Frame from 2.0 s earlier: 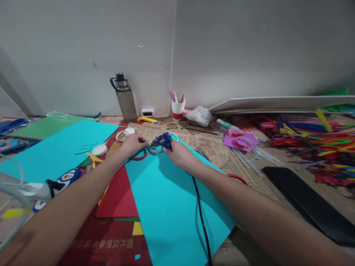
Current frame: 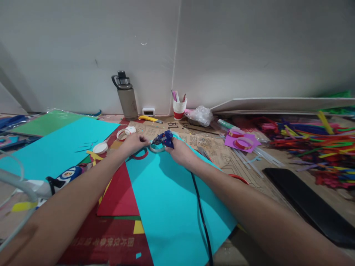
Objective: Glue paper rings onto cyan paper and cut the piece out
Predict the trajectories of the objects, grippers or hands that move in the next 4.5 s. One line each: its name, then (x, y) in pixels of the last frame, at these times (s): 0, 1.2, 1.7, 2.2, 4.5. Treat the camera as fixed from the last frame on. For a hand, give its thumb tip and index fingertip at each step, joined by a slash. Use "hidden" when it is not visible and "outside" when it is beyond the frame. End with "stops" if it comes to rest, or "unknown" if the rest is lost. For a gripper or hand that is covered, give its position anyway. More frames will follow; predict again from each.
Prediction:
left hand: (150, 143)/(147, 145) (149, 143)/(146, 146) (150, 143)/(147, 146) (150, 144)/(148, 146) (131, 150)/(132, 149)
right hand: (166, 148)/(167, 144) (165, 148)/(167, 145) (170, 146)/(171, 142) (172, 147)/(174, 144) unknown

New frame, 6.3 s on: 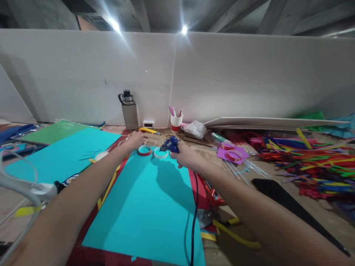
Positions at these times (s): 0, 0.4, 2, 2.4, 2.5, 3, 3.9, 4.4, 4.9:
left hand: (147, 140)/(149, 141) (155, 146)/(155, 146) (156, 150)/(153, 151) stops

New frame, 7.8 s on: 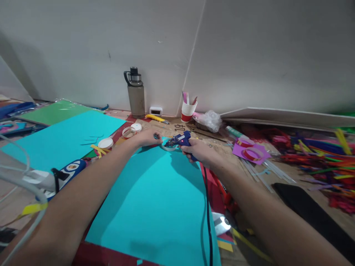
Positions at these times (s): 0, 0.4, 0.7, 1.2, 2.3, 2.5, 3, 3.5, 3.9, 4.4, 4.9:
blue hot glue gun: (182, 140) (180, 139) (182, 140) (182, 136) (179, 138) (179, 137) (183, 136) (184, 138) (182, 141) (188, 136) (181, 129)
white paper ring: (169, 145) (169, 145) (169, 145) (169, 145) (168, 145) (169, 145) (169, 146) (166, 145) (166, 145) (165, 140) (163, 142)
left hand: (163, 142)/(160, 143) (162, 142)/(160, 142) (163, 142)/(160, 142) (162, 142)/(160, 142) (162, 142)/(159, 143) (162, 142)/(160, 142) (162, 142)/(160, 142) (162, 137)/(161, 138) (159, 135)/(156, 137) (159, 131)/(157, 132) unknown
right hand: (181, 148)/(184, 147) (178, 147)/(182, 147) (180, 148)/(183, 148) (180, 143)/(182, 144) (178, 147)/(180, 147) (177, 145)/(179, 146) (184, 146)/(185, 143) (183, 146)/(185, 142) (181, 150)/(181, 147) (185, 146)/(185, 144) (181, 139)/(181, 135)

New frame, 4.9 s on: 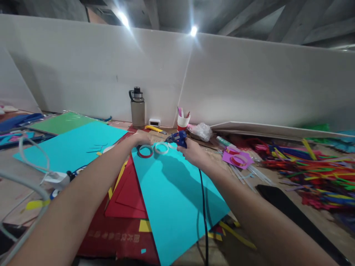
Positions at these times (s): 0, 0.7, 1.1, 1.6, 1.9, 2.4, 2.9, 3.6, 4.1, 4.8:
blue hot glue gun: (178, 138) (174, 142) (172, 143) (172, 144) (171, 144) (173, 144) (168, 144) (168, 140) (175, 142) (174, 143)
cyan paper sheet: (164, 197) (173, 199) stops
right hand: (178, 146)/(178, 144) (175, 150)/(176, 148) (174, 152)/(174, 147) (174, 152)/(175, 147) (174, 152)/(174, 148) (175, 153)/(176, 148) (172, 152)/(172, 148) (173, 148)/(173, 144) (176, 149)/(176, 148) (173, 149)/(174, 151)

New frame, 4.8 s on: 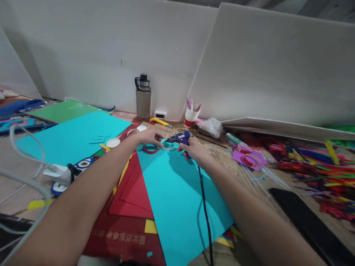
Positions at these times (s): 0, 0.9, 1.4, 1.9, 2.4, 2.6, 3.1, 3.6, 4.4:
left hand: (163, 148)/(164, 142) (163, 148)/(163, 143) (163, 148)/(162, 143) (163, 148)/(162, 144) (162, 147)/(164, 142) (163, 141)/(164, 140) stops

